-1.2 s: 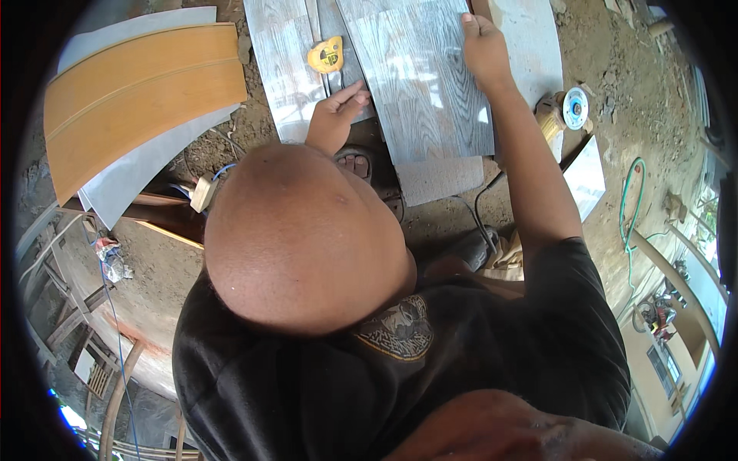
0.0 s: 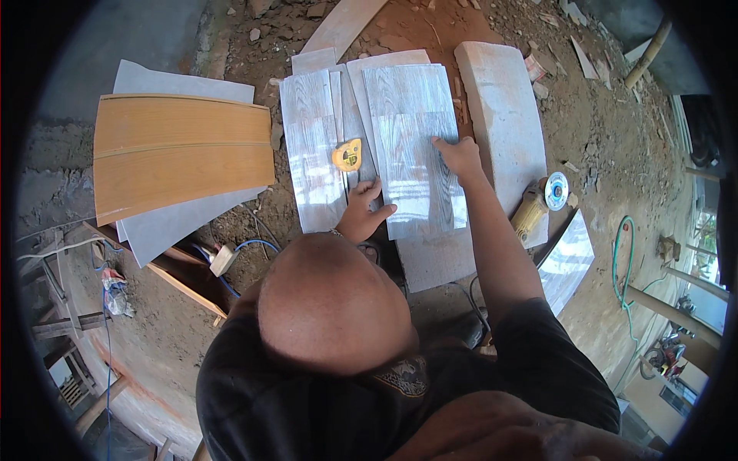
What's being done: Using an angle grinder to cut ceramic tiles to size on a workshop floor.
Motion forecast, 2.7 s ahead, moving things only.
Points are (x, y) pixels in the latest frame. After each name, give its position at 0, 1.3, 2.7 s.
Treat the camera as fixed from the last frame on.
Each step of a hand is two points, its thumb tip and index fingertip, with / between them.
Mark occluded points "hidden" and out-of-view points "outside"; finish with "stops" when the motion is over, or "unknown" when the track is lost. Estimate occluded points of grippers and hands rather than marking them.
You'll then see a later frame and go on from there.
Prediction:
grey wood-grain ceramic tiles: (414, 148) (428, 156) (419, 162)
left hand: (392, 209)/(378, 181) (389, 94)/(373, 64) (436, 154)/(454, 110)
right hand: (434, 139)/(458, 146) (438, 165)/(457, 159) (442, 258)/(452, 252)

